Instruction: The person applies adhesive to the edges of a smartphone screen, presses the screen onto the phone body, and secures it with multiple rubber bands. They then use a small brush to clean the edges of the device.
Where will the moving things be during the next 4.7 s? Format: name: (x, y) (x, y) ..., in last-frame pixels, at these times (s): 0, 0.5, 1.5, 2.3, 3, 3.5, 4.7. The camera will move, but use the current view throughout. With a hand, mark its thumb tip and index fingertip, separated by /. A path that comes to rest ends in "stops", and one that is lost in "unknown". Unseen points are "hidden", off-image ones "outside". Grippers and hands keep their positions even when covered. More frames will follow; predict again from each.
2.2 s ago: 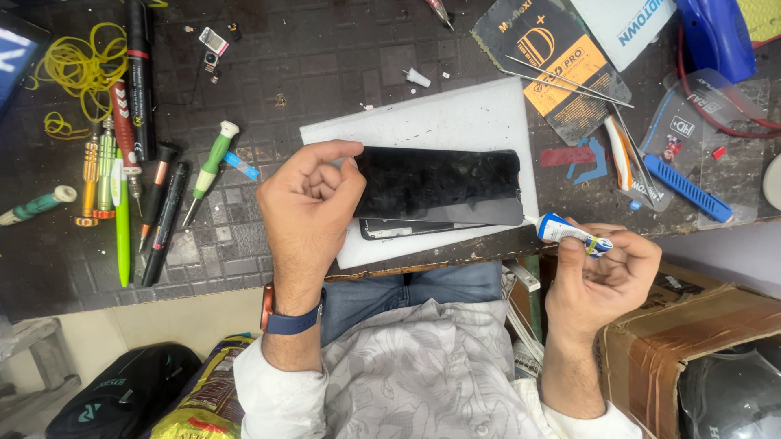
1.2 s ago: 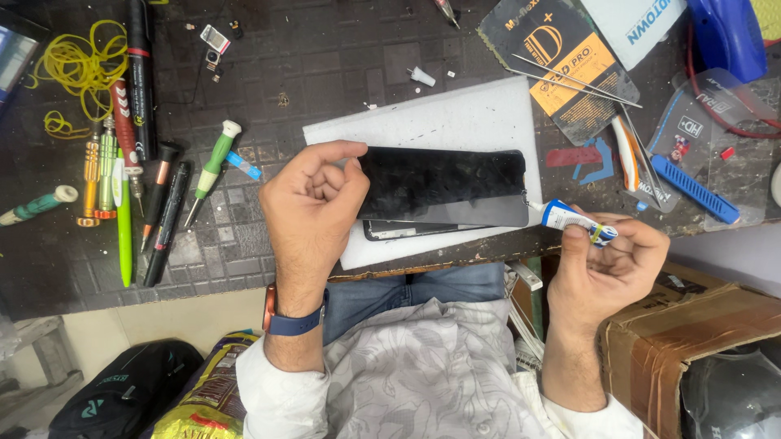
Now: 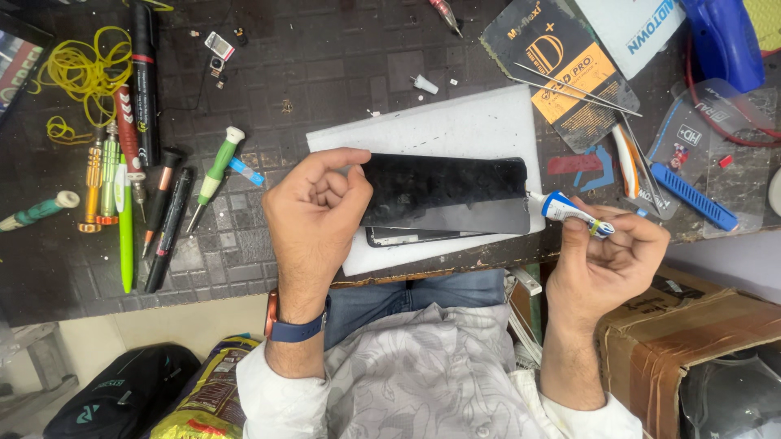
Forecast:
blue and white glue tube: (572, 213) (568, 209) (598, 213) (607, 211) (622, 195) stops
left hand: (362, 171)/(364, 156) (362, 171)/(364, 156) (371, 179)/(366, 147) (402, 251)/(372, 170) (399, 247)/(374, 167) (400, 248)/(377, 168) (410, 251)/(376, 148)
right hand: (579, 217)/(615, 227) (576, 210)/(608, 223) (601, 216)/(629, 221) (605, 215)/(637, 219) (486, 223)/(535, 159) (484, 231)/(515, 164) (484, 223)/(485, 140)

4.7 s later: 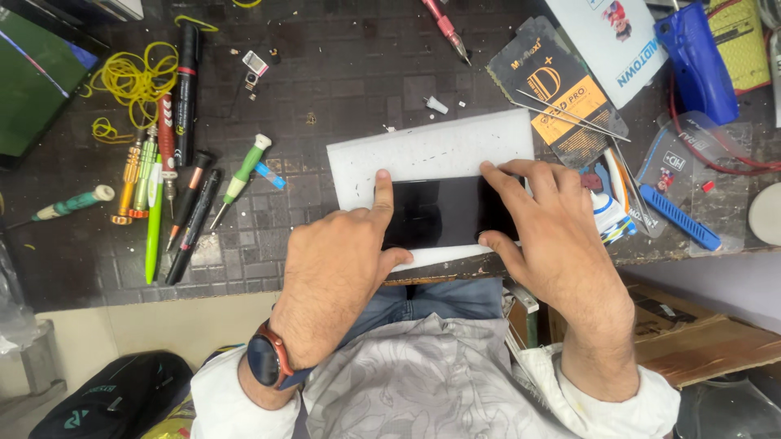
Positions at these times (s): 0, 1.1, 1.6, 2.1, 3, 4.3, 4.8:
black smartphone: (449, 212) (454, 227) (459, 260) (467, 268) (487, 289) (406, 275) (422, 267)
left hand: (413, 265)/(385, 168) (425, 249)/(404, 204) (435, 268)/(437, 246) (433, 271)/(438, 253) (442, 296)/(456, 273) (403, 279)/(432, 223) (409, 270)/(463, 215)
right hand: (484, 242)/(486, 165) (490, 248)/(510, 191) (499, 265)/(525, 241) (521, 257)/(530, 252) (521, 273)/(539, 273) (515, 207)/(504, 180) (504, 210)/(497, 190)

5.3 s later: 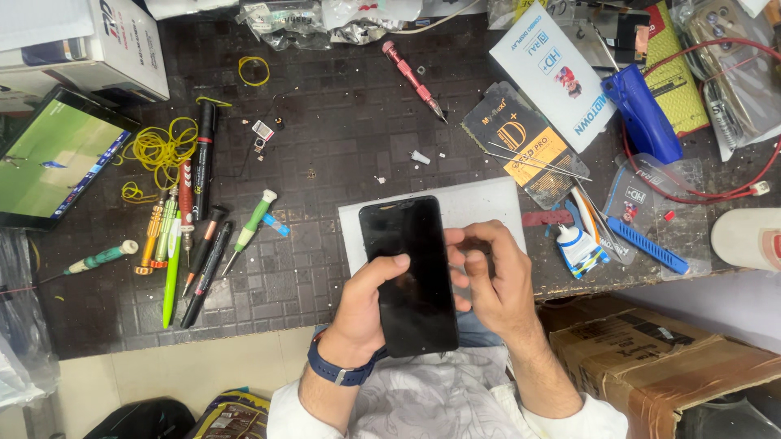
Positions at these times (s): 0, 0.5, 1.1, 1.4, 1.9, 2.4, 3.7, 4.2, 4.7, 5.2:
black smartphone: (409, 276) (413, 270) (421, 291) (425, 275) (424, 274) (418, 272) (417, 281) (414, 280) (404, 278) (401, 275)
yellow rubber band: (214, 101) (214, 101) (214, 101) (214, 101) (187, 30) (374, 178) (381, 221) (387, 224) (434, 230) (485, 275)
left hand: (402, 257)/(456, 235) (411, 247)/(452, 222) (423, 256)/(453, 263) (425, 258)/(444, 245) (426, 258)/(453, 250) (410, 243)/(448, 247) (368, 221)/(448, 244) (366, 217)/(432, 222) (348, 216)/(443, 241) (340, 216)/(436, 237)
right hand: (470, 250)/(467, 234) (476, 252)/(462, 243) (324, 172)/(265, 149) (291, 128)/(238, 121) (281, 98)/(199, 31) (392, 196)/(381, 174) (407, 226)/(391, 219) (408, 240)/(392, 234) (495, 255)/(515, 246) (674, 366)/(634, 347)

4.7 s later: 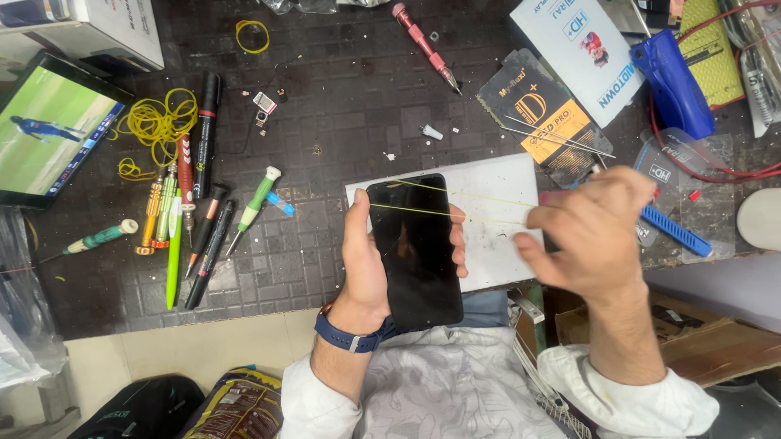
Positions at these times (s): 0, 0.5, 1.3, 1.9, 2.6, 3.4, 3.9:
black smartphone: (414, 252) (411, 250) (411, 261) (421, 276) (408, 277) (383, 273) (391, 272)
yellow rubber band: (445, 204) (497, 250) (419, 243) (421, 254) (406, 295) (452, 298) (410, 296)
left hand: (357, 189)/(455, 215) (348, 188)/(448, 211) (353, 191)/(431, 211) (383, 201)/(422, 213) (417, 247)/(449, 197) (356, 233)/(422, 186) (351, 226)/(433, 178)
right hand: (509, 229)/(530, 220) (695, 342)/(650, 323) (431, 357)/(478, 315) (417, 362)/(448, 332) (400, 367)/(426, 327) (531, 352)/(554, 341) (423, 361)/(462, 317)

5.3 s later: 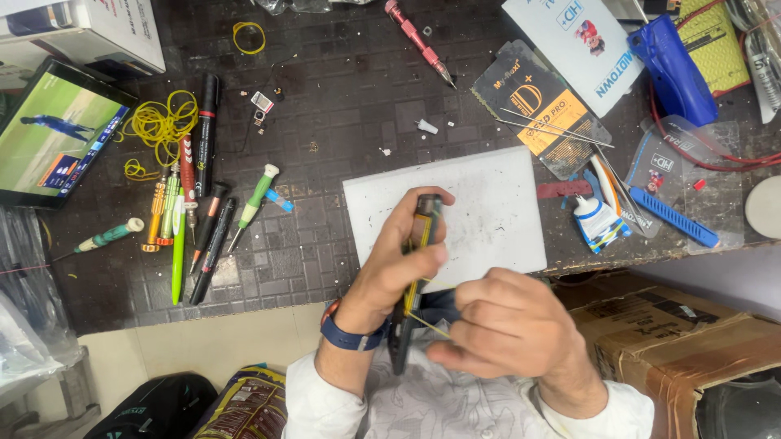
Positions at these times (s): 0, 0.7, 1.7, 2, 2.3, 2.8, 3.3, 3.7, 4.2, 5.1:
black smartphone: (415, 280) (371, 270) (356, 265) (359, 267) (362, 266) (370, 268) (394, 274) (479, 255) (507, 309) (473, 263)
yellow rubber band: (427, 324) (393, 304) (358, 276) (361, 276) (362, 276) (370, 277) (397, 289) (487, 270) (507, 306) (466, 282)
left hand: (445, 254)/(448, 201) (350, 231)/(415, 190) (312, 222)/(386, 194) (315, 225)/(385, 194) (318, 224)/(391, 192) (331, 232)/(398, 192) (365, 248)/(435, 177) (436, 248)/(462, 200) (475, 293)/(517, 299) (457, 210)/(494, 221)
right hand: (426, 341)/(457, 327) (459, 351)/(468, 345) (406, 369)/(389, 339) (406, 367)/(387, 342) (412, 359)/(387, 344) (430, 353)/(423, 338) (438, 333)/(429, 324) (569, 267)/(548, 251) (583, 262)/(566, 262) (331, 207)/(327, 173)

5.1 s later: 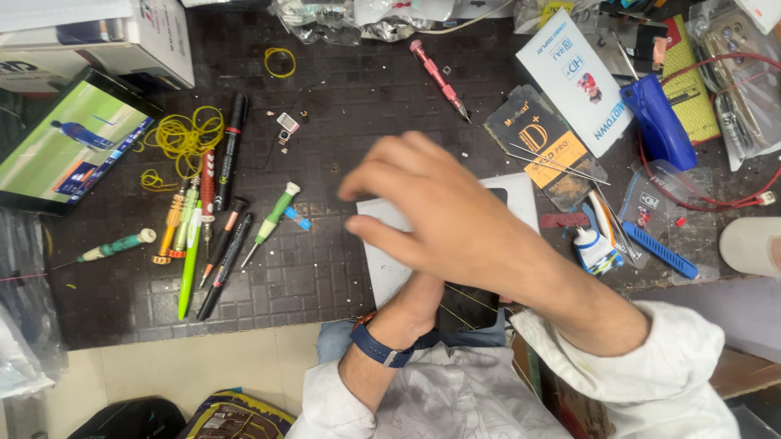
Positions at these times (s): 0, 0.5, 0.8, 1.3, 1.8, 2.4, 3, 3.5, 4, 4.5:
black smartphone: (473, 287) (479, 214) (473, 207) (474, 210) (469, 257) (462, 265) (457, 269) (467, 277) (464, 277) (459, 276)
yellow rubber band: (466, 305) (473, 239) (477, 202) (476, 205) (469, 259) (462, 265) (457, 265) (467, 277) (464, 274) (459, 271)
yellow rubber band: hidden hidden hidden hidden (379, 46) (434, 210) (448, 226) (480, 256) (496, 216) (498, 213)
left hand: (461, 235)/(492, 247) (476, 256)/(494, 247) (487, 254)/(511, 243) (475, 253)/(498, 240) (483, 244)/(506, 237) (410, 215)/(493, 233) (402, 210)/(488, 234) (425, 228)/(502, 252) (417, 227)/(498, 251) (408, 227)/(497, 241)
right hand: (355, 228)/(352, 196) (238, 110)/(226, 99) (217, 97)/(210, 88) (195, 85)/(185, 60) (400, 35)/(393, 30) (451, 213)/(435, 201) (495, 244)/(480, 235) (528, 284)/(532, 274) (500, 217)/(511, 212) (510, 220)/(508, 210)

